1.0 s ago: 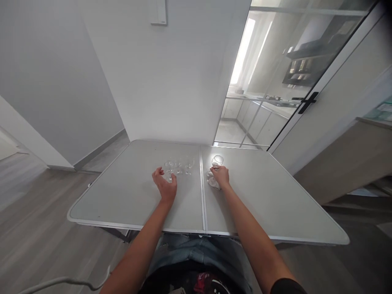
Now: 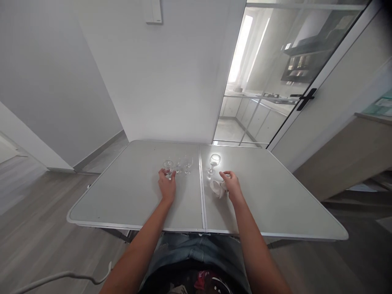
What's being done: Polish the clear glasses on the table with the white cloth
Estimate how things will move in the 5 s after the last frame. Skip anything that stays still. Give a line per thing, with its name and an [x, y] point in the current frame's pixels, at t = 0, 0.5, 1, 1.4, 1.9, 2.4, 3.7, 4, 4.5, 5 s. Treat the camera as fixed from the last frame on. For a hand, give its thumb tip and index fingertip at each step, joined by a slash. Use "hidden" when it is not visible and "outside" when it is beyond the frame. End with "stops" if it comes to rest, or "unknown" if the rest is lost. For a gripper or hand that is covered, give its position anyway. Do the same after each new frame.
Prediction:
white cloth: [217, 188] [216, 184] [208, 189] [206, 189] [216, 196] [218, 188] [209, 181] [211, 182] [205, 187] [205, 185]
clear stemmed glass: [168, 169] [184, 174] [191, 177] [192, 179] [194, 179] [195, 181] [198, 187] stops
left hand: [174, 172]/[167, 169] [190, 180]/[183, 171] [194, 185]/[189, 174] [195, 186]/[190, 175] [196, 187]/[191, 176] [198, 189]/[195, 178] [200, 195]/[200, 181] stops
right hand: [221, 173]/[222, 173] [220, 179]/[220, 173] [215, 186]/[216, 178] [214, 180]/[211, 179] [221, 182]/[219, 184] [230, 173]/[234, 169] [218, 192]/[200, 186] [215, 191]/[202, 184] [210, 198]/[205, 177] [209, 195]/[210, 171]

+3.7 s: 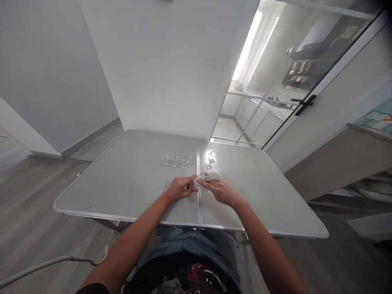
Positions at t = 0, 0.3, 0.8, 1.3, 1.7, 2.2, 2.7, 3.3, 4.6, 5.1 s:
right hand: [215, 189]/[197, 182] [212, 187]/[199, 179] [206, 194]/[203, 173] [206, 191]/[209, 168] [212, 189]/[201, 171] [214, 189]/[204, 171] [212, 189]/[207, 167] [211, 189]/[206, 167] [211, 189]/[202, 172] [209, 187]/[205, 166]

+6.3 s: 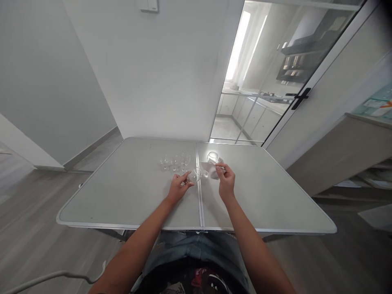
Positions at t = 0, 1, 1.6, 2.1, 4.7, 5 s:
white cloth: [209, 169] hidden [197, 174] [194, 183] [181, 179] [194, 180]
clear stemmed glass: [193, 177] [196, 179] [197, 186] [192, 185] [188, 178] [191, 182]
left hand: [194, 183]/[192, 173] [194, 184]/[192, 185] [194, 187]/[194, 195] [195, 189]/[190, 192] unknown

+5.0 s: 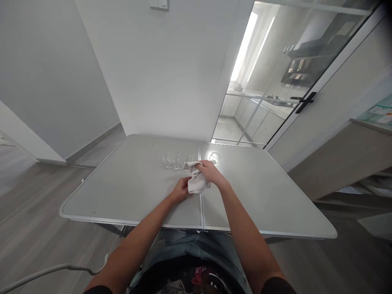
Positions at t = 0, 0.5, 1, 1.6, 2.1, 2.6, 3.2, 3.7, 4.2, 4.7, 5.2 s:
white cloth: [196, 179] [205, 177] [199, 188] [201, 193] [204, 200] [201, 195] [197, 189] [201, 196] [205, 200] [200, 192] [201, 193]
clear stemmed glass: [194, 181] [192, 178] [189, 175] [188, 174] [189, 176] [189, 175] [189, 175] [189, 175] [190, 177] stops
left hand: [195, 190]/[193, 191] [193, 177]/[194, 177] [192, 178]/[192, 175] [193, 179]/[189, 171] [192, 179]/[190, 172] [193, 179]/[190, 171] [193, 179]/[190, 170] [193, 180]/[191, 171] [193, 182]/[192, 173] [195, 182]/[193, 175] [197, 187]/[194, 182]
right hand: [197, 166]/[198, 172] [213, 166]/[207, 166] [197, 180]/[195, 180] [195, 185]/[195, 183] [197, 182]/[195, 185] [197, 184]/[196, 184] [195, 187]/[195, 184] [196, 186]/[196, 186] [199, 182]/[197, 186] [194, 185]/[194, 188] [202, 176]/[199, 180]

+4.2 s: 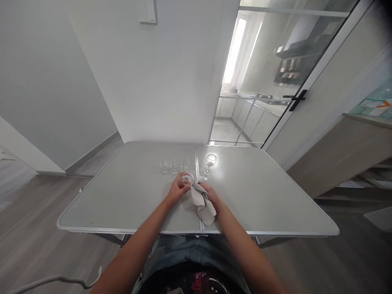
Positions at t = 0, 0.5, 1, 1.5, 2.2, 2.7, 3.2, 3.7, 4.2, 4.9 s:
white cloth: [203, 203] [197, 195] [198, 196] [198, 188] [191, 189] stops
clear stemmed glass: [187, 180] [186, 181] [186, 183] [181, 180] [178, 180] stops
left hand: [189, 186]/[188, 177] [191, 185]/[190, 178] [194, 191]/[191, 185] [189, 183]/[185, 180] [187, 180]/[182, 177] stops
right hand: [196, 185]/[194, 189] [191, 189]/[191, 191] [199, 179]/[196, 183] [206, 176]/[202, 175] [191, 183]/[190, 181] [190, 183]/[189, 181] [191, 183]/[190, 181] stops

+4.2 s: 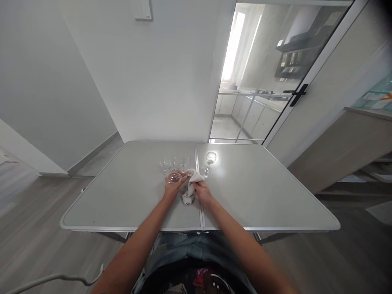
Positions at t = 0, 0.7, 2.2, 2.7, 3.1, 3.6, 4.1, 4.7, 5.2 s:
white cloth: [191, 187] [192, 185] [195, 182] [194, 201] [196, 200] [208, 193] [224, 182] [222, 178] [222, 178]
clear stemmed glass: [177, 177] [177, 178] [178, 176] [185, 176] [195, 183] [219, 174] [225, 165] [221, 163] [221, 162]
right hand: [192, 181]/[191, 179] [194, 182]/[192, 179] [201, 177]/[199, 177] [189, 188]/[188, 184] [190, 188]/[189, 188] [208, 179]/[206, 180] [220, 170]/[220, 171] [218, 168]/[217, 169] [217, 168]/[217, 167]

